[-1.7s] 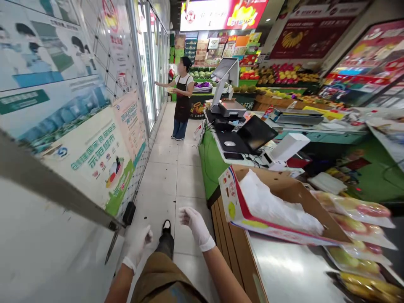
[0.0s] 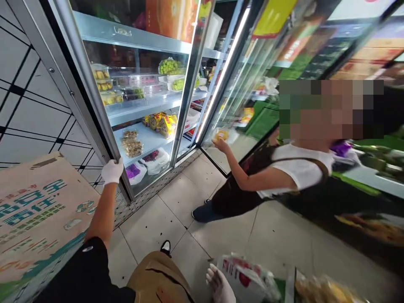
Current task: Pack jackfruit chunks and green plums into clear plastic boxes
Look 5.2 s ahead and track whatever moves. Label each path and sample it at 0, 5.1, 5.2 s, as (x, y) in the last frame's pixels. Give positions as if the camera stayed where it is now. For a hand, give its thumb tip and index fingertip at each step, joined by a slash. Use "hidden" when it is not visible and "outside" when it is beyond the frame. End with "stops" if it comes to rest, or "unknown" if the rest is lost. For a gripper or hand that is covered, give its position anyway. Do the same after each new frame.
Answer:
glass fridge door: (148, 93) (213, 148) (213, 148)
left hand: (123, 160)/(120, 164) (75, 253)/(98, 233) unknown
right hand: (219, 268)/(214, 267) (116, 228)/(111, 231) (121, 223)/(116, 229)

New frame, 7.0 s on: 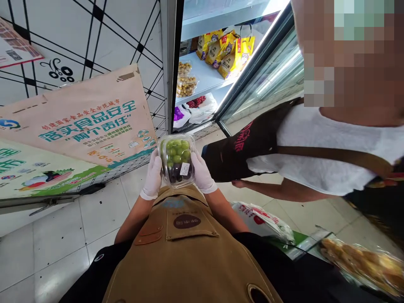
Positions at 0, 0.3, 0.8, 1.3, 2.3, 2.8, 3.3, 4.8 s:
clear box of green and dark grapes: (177, 160) (180, 159) (195, 148) (205, 99) (235, 2) outside hidden hidden
clear box of green and dark grapes: (175, 167) (178, 165) (193, 153) (196, 102) (230, 10) outside hidden hidden
left hand: (159, 152)/(163, 146) (176, 158)/(166, 144) (180, 142)/(173, 136) (188, 131)/(180, 130) (188, 110)/(190, 114) (152, 137)/(157, 140) (17, 268)/(52, 259) unknown
right hand: (190, 151)/(184, 142) (191, 150)/(184, 139) (204, 153)/(194, 139) (216, 101)/(209, 94) unknown

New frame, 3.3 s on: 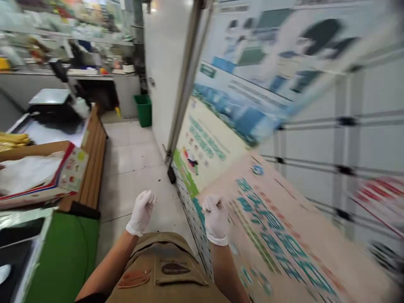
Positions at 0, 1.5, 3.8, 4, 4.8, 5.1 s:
left hand: (152, 192)/(147, 204) (102, 68)/(103, 76) unknown
right hand: (206, 195)/(212, 208) (116, 74)/(123, 81) outside outside outside outside

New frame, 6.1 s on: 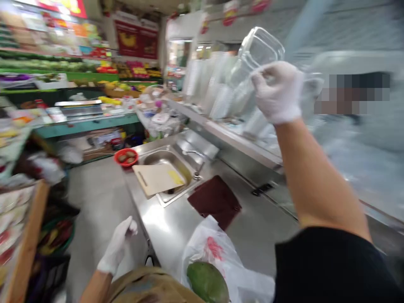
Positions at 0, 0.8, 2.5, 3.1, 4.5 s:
clear plastic clamshell box: (256, 57) (29, 291) hidden hidden hidden
left hand: (135, 216)/(132, 231) outside/(27, 285) unknown
right hand: (255, 77)/(255, 84) outside unknown

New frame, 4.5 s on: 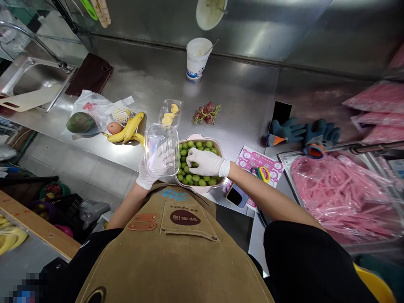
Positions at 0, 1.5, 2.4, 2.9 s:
handful of green fruit: (193, 162) (163, 162) stops
left hand: (147, 150)/(166, 145) (143, 155)/(164, 144) (138, 157)/(157, 146) (144, 157)/(162, 147)
right hand: (188, 169)/(189, 168) (178, 174)/(184, 164) (187, 168)/(184, 163) (189, 151)/(188, 147)

